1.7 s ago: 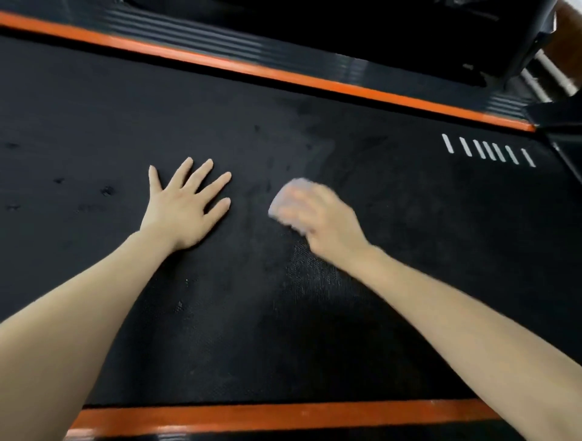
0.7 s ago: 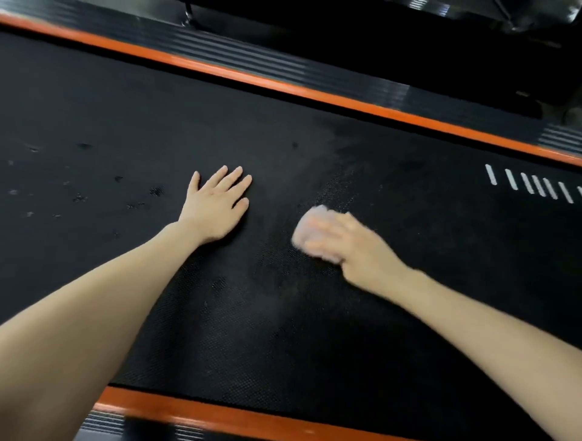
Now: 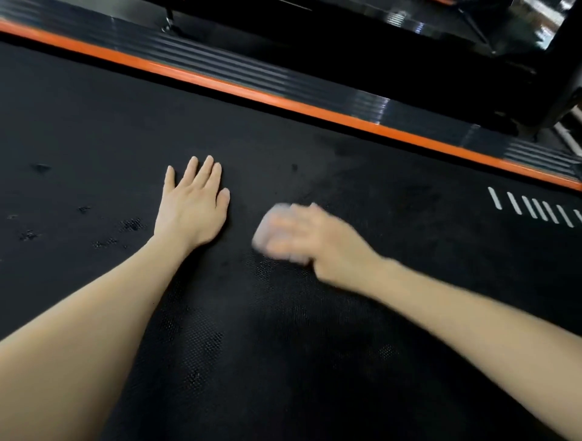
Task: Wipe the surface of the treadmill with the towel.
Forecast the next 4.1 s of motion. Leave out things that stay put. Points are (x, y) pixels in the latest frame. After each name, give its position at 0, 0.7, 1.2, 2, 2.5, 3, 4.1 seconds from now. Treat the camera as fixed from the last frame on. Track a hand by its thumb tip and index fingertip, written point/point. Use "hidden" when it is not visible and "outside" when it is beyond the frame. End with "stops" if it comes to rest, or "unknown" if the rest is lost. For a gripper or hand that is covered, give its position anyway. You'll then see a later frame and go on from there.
small pinkish-gray towel: (277, 231) (311, 145) (353, 150) (284, 387) (344, 388) (309, 274) outside
left hand: (223, 187)/(214, 161) (226, 186)/(216, 159) (228, 187)/(218, 158) (220, 219)/(221, 196) (219, 314)/(220, 272) (177, 323)/(183, 280) (21, 285)/(33, 245)
right hand: (305, 248)/(271, 252) (309, 165)/(296, 155) (325, 142)/(323, 139) (300, 408)/(252, 387) (370, 425)/(317, 397) (315, 297)/(301, 258) outside

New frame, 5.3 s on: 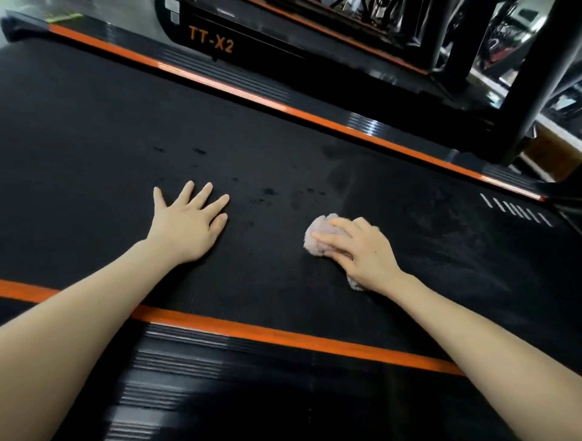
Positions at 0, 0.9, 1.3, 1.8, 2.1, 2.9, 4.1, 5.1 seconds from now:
small pinkish-gray towel: (327, 240) (288, 249) (344, 178) (306, 190) (326, 150) (339, 142) (312, 271) (341, 274)
left hand: (224, 211)/(227, 189) (253, 181)/(251, 160) (254, 175)/(251, 156) (259, 164)/(256, 146) (258, 165)/(255, 147) (260, 162)/(255, 148) (239, 208)/(244, 190) (170, 215)/(187, 198)
right hand: (326, 247)/(314, 234) (292, 261)/(271, 257) (342, 180)/(341, 170) (306, 207)/(292, 185) (329, 155)/(318, 147) (348, 153)/(336, 145) (324, 292)/(289, 291) (346, 287)/(323, 258)

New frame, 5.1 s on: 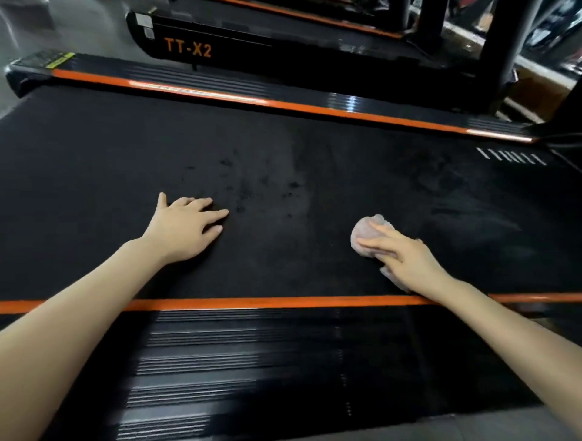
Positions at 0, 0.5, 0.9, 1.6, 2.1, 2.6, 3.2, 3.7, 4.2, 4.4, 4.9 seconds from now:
small pinkish-gray towel: (375, 243) (345, 228) (245, 256) (288, 168) (245, 228) (283, 145) (254, 165) (291, 134) (293, 135) (231, 137) (229, 113)
left hand: (222, 223)/(228, 205) (193, 219)/(200, 201) (196, 195)/(195, 178) (200, 187)/(201, 172) (196, 183)/(197, 168) (200, 165)/(200, 150) (199, 167)/(200, 158) (199, 169)/(199, 162) (197, 141)/(196, 130) stops
right hand: (381, 252)/(356, 232) (350, 240)/(327, 233) (260, 275)/(224, 269) (280, 179)/(278, 156) (270, 227)/(236, 229) (272, 152)/(277, 137) (256, 165)/(245, 169) (286, 137)/(276, 138) (290, 135)/(282, 133) (226, 140)/(218, 141) (229, 119)/(215, 122)

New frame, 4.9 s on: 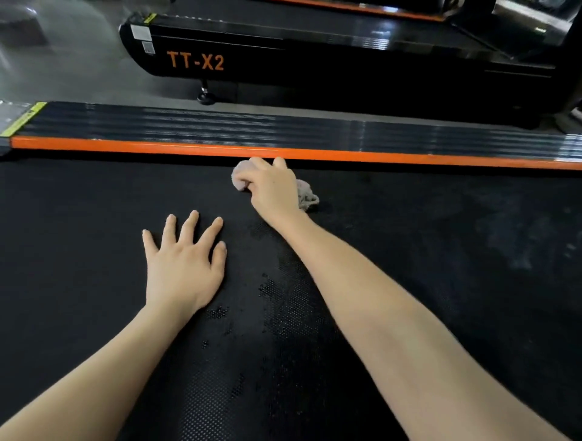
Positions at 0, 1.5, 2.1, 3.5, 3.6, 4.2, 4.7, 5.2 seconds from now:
small pinkish-gray towel: (264, 182) (332, 306) outside (247, 338) outside outside (225, 235) (271, 204)
left hand: (222, 243)/(217, 217) (216, 253)/(218, 224) (200, 347)/(215, 307) (34, 368)/(58, 317) (44, 352)/(65, 302) (71, 325)/(85, 282) (95, 257)/(102, 225) (110, 262)/(116, 228)
right hand: (263, 190)/(244, 197) (331, 304)/(312, 323) outside (245, 347)/(214, 351) outside outside (224, 237)/(203, 230) (268, 206)/(254, 198)

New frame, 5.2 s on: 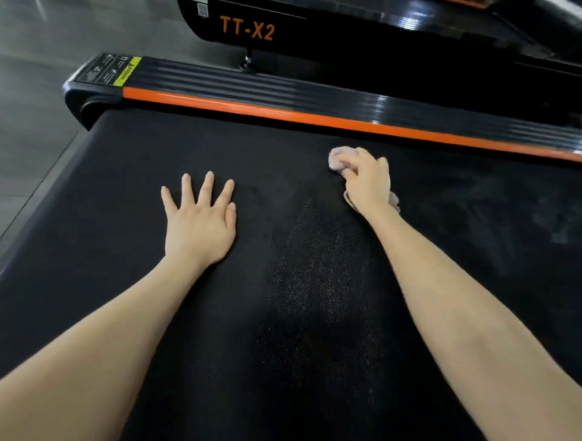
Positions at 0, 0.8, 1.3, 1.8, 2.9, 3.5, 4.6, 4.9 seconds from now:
small pinkish-gray towel: (352, 169) (323, 140) (275, 136) (304, 208) (302, 309) (219, 359) (172, 334) (275, 178)
left hand: (230, 204)/(228, 177) (231, 204)/(228, 181) (233, 205)/(229, 182) (230, 205)/(229, 180) (169, 320)/(175, 283) (132, 272)/(138, 234) (122, 221)/(137, 198) (121, 223)/(138, 203)
right hand: (349, 171)/(336, 163) (326, 140)/(309, 142) (273, 140)/(254, 140) (310, 211)/(293, 215) (305, 323)/(280, 328) (208, 388)/(180, 392) (141, 345)/(107, 370) (268, 178)/(247, 177)

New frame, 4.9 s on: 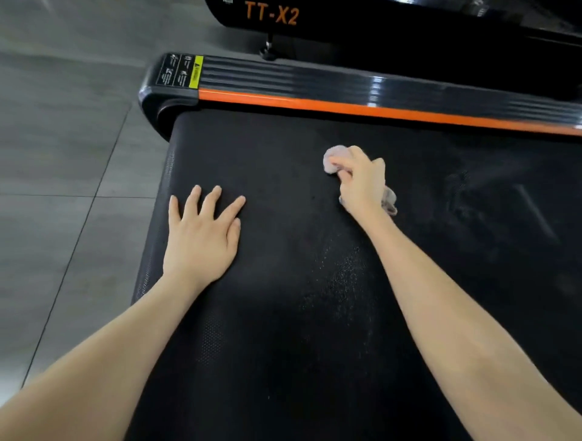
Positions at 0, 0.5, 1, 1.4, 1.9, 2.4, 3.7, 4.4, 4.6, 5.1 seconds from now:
small pinkish-gray towel: (348, 170) (339, 154) (341, 154) (305, 172) (325, 126) (290, 223) (350, 332) (251, 294) (308, 303) (362, 326)
left hand: (236, 220)/(237, 201) (234, 219)/(236, 204) (225, 173)/(224, 153) (225, 170)/(224, 155) (225, 171)/(223, 155) (224, 173)/(224, 154) (214, 249)/(211, 219) (193, 241)/(201, 215) (212, 258)/(208, 223) (212, 262)/(207, 228)
right hand: (348, 172)/(328, 171) (341, 154)/(320, 148) (342, 152)/(325, 143) (310, 173)/(294, 178) (326, 125)/(308, 119) (290, 220)/(272, 220) (420, 240)/(399, 235) (259, 319)/(231, 306) (330, 320)/(298, 322) (397, 353)/(358, 346)

